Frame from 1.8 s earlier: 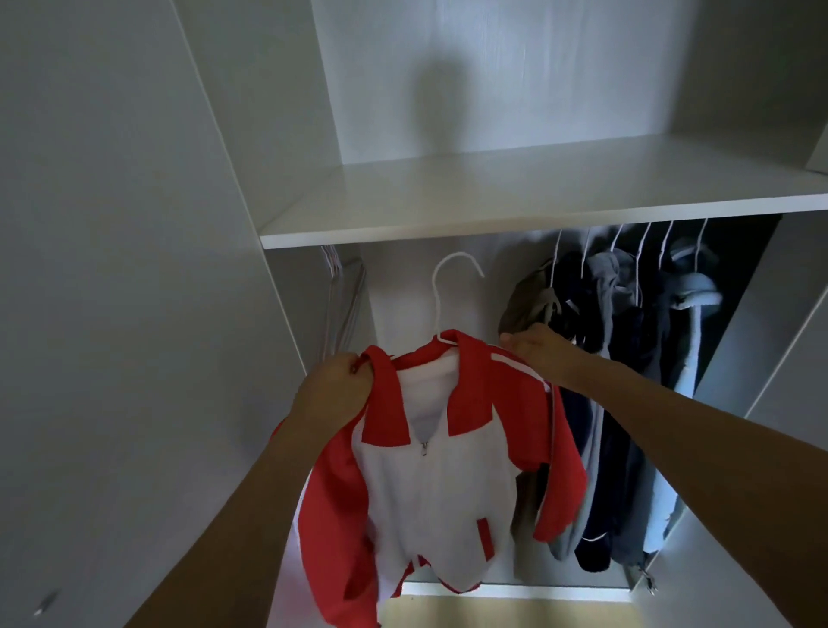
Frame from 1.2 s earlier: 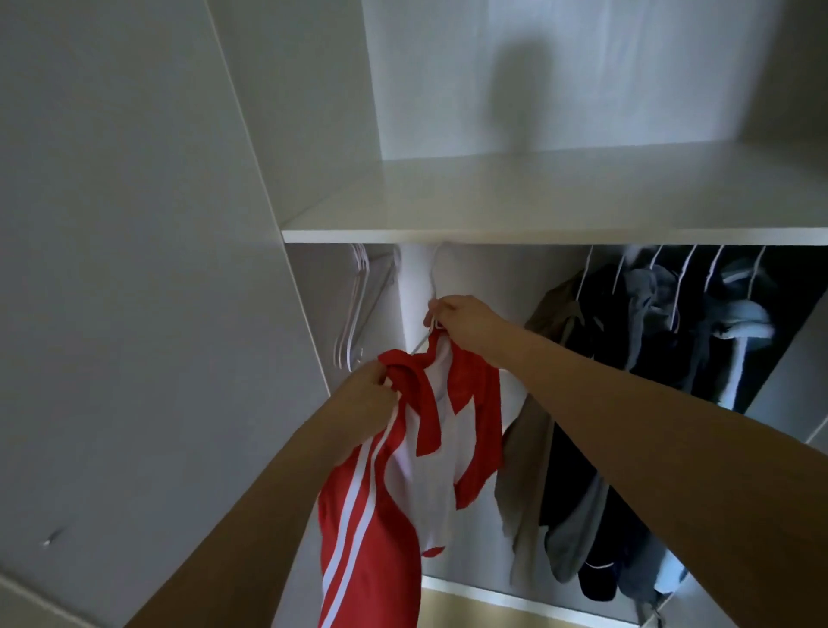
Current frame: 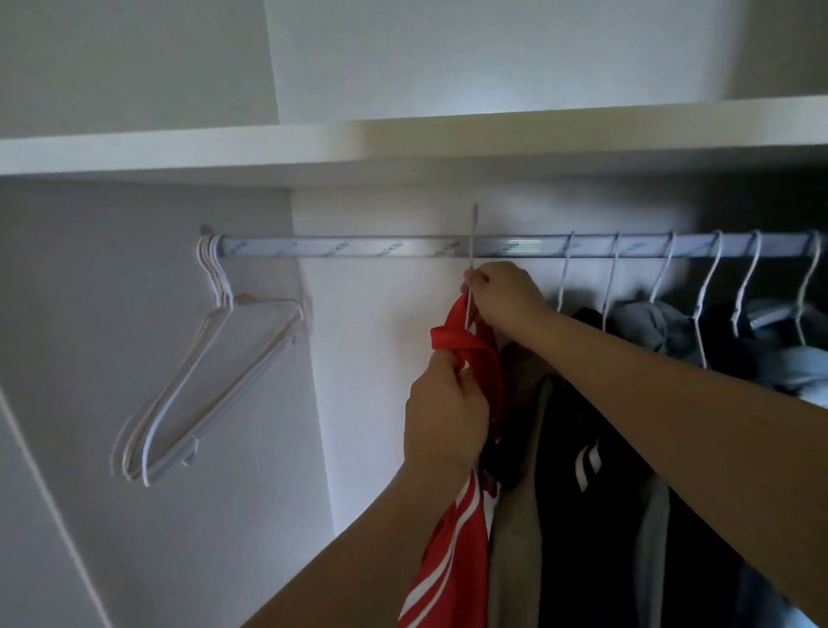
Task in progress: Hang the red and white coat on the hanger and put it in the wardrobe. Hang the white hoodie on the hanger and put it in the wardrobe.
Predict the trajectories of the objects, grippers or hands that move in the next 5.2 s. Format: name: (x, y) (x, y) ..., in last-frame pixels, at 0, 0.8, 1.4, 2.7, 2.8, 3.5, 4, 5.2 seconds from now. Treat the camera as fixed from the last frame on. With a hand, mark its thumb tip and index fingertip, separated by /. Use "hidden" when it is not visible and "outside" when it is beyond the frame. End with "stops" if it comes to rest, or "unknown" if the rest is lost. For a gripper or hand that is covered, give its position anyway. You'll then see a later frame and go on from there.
red and white coat: (459, 518) (512, 499) (446, 583) stops
white wire hanger: (468, 308) (542, 327) (577, 242) hidden hidden hidden hidden hidden
left hand: (461, 359)/(465, 356) (535, 394)/(531, 386) (641, 400)/(610, 376) unknown
right hand: (470, 266)/(461, 293) (542, 315)/(533, 326) outside unknown

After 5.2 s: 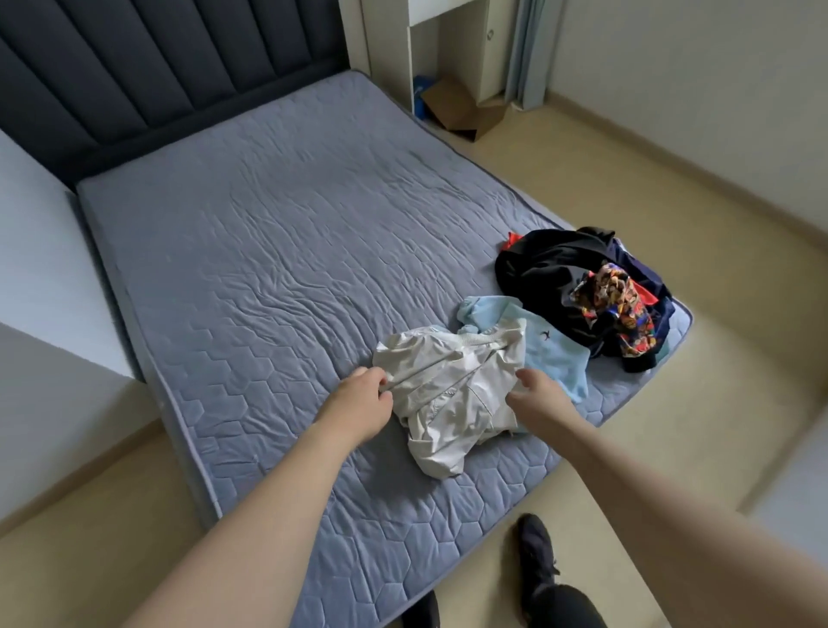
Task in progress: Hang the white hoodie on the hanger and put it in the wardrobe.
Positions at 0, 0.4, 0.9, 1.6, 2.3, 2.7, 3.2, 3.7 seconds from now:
white hoodie with dark letters: (450, 388) (446, 382) (448, 398) (448, 388) (425, 423) (294, 442) outside outside
left hand: (386, 388)/(388, 379) (476, 361)/(476, 357) (488, 378)/(489, 379) (454, 360)/(440, 361) (333, 391)/(341, 390) (85, 541)/(85, 551) unknown
right hand: (514, 395)/(517, 369) (524, 326)/(515, 318) (512, 338)/(514, 341) (499, 365)/(506, 370) (391, 359)/(377, 354) (253, 372)/(262, 373) outside unknown

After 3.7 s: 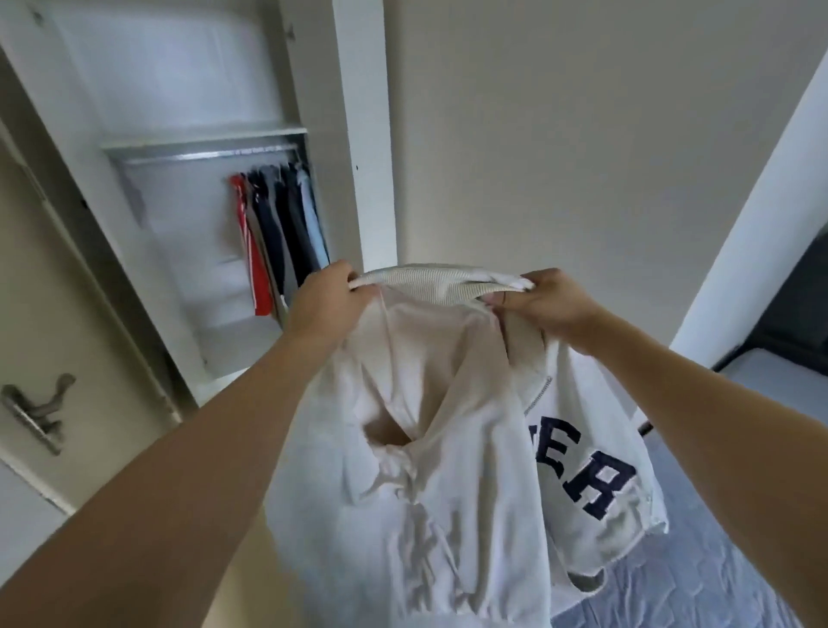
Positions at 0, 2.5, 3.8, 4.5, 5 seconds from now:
white hoodie with dark letters: (459, 453) (192, 218) (186, 199) (186, 205) (197, 214)
white wire hanger: hidden hidden hidden (137, 189) (148, 175)
left hand: (374, 278)/(356, 293) (165, 216)/(166, 219) (125, 200)/(124, 201) (134, 189)/(133, 193) (141, 182)/(145, 189)
right hand: (478, 296)/(506, 307) (180, 166)/(173, 170) (173, 166)/(171, 169) (176, 173)/(175, 175) (183, 177)/(184, 176)

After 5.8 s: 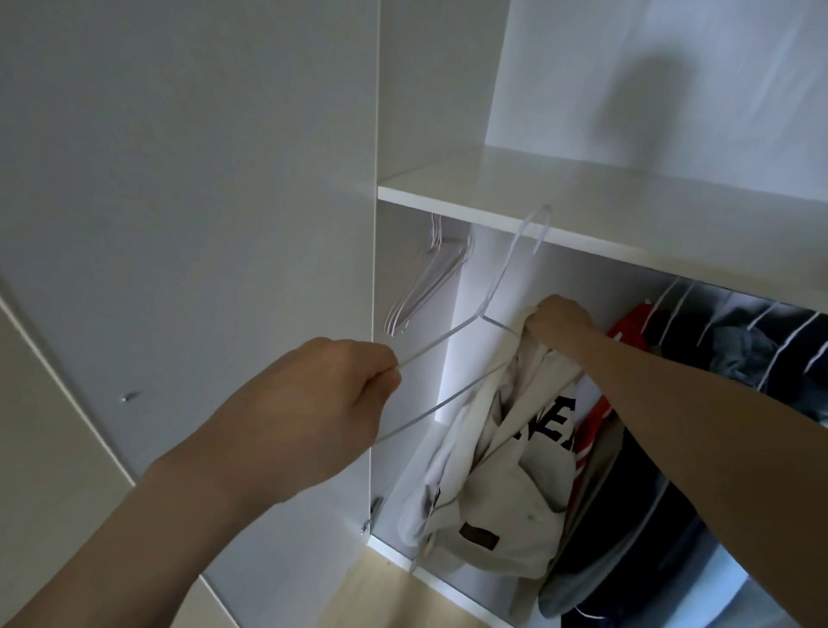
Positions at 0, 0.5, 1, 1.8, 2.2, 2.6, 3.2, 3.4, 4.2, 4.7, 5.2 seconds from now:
white hoodie with dark letters: (505, 466) (493, 470) (497, 478) (477, 463) (489, 452) (518, 446) (513, 440) (516, 422) (442, 445) (403, 475) (403, 460)
white wire hanger: (466, 347) (481, 360) (447, 362) (467, 350) (488, 307) (524, 270) (625, 280) (597, 276) (504, 267) (453, 297) (465, 324)
left hand: (393, 356)/(380, 385) (424, 354)/(390, 394) (364, 363)/(339, 398) (400, 375)/(389, 400) (418, 411)/(410, 394) (456, 427)/(449, 445) (417, 278)/(412, 294) (399, 220)/(391, 237) (462, 267)/(447, 285) (422, 322)/(395, 335) (418, 348)/(422, 351)
right hand: (542, 321)/(541, 331) (537, 320)/(545, 327) (549, 329)/(558, 333) (496, 307)/(510, 326) (517, 273)/(518, 299) (558, 264)/(562, 270) (683, 249)/(692, 287) (651, 233)/(661, 263) (515, 242)/(501, 261) (463, 324)/(460, 324) (478, 336)/(479, 339)

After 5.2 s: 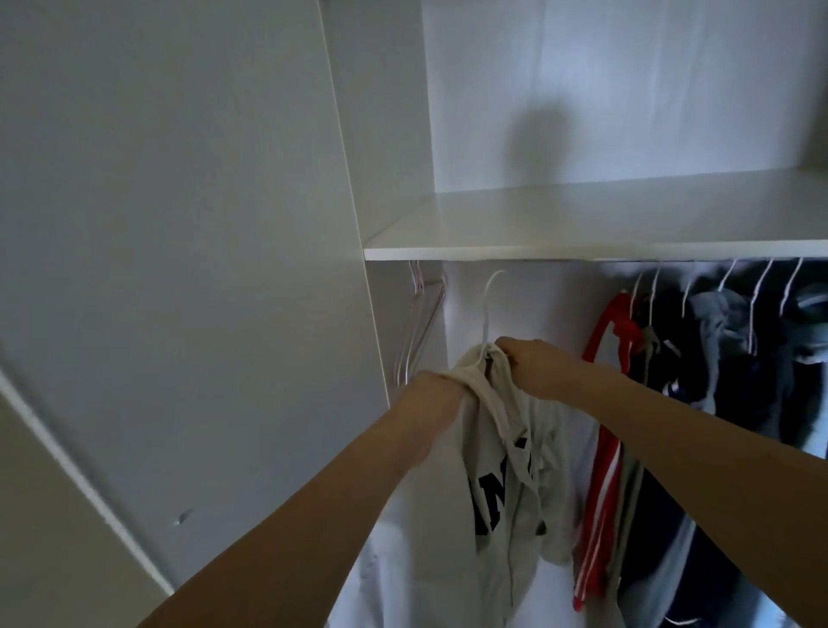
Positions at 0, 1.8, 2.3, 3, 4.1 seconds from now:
white hoodie with dark letters: (466, 499) (589, 383) (605, 396) (609, 414) (611, 450)
white wire hanger: (484, 352) (604, 288) (619, 306) (630, 298) hidden
left hand: (452, 384)/(453, 387) (596, 302)/(598, 304) (630, 320)/(633, 323) (611, 321)/(610, 323) (616, 317)/(617, 311)
right hand: (497, 360)/(497, 363) (605, 294)/(595, 296) (624, 306)/(617, 312) (671, 310)/(654, 300) (663, 341)/(660, 347)

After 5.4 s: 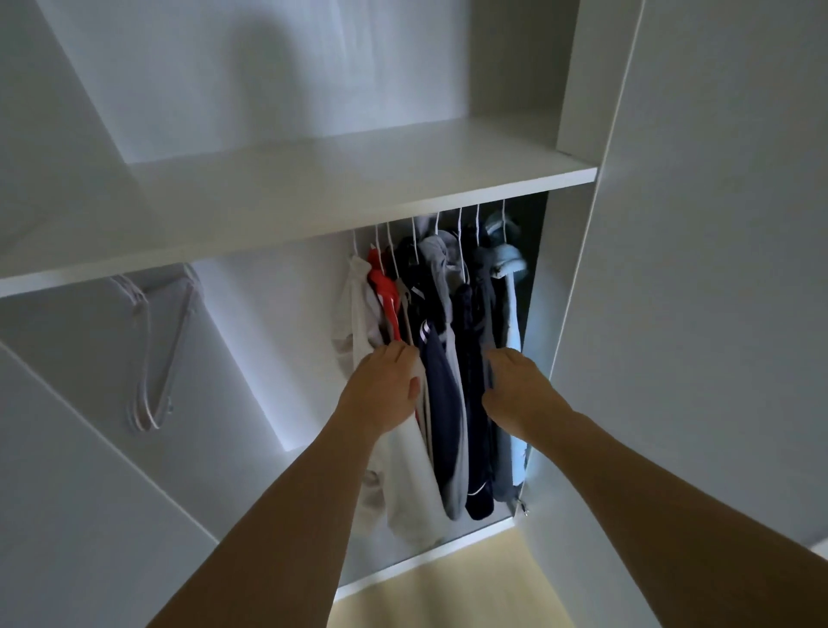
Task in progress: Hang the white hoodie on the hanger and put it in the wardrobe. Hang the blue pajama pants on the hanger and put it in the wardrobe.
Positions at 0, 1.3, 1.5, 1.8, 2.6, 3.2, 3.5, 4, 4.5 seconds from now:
left hand: (418, 373)/(418, 352) outside unknown

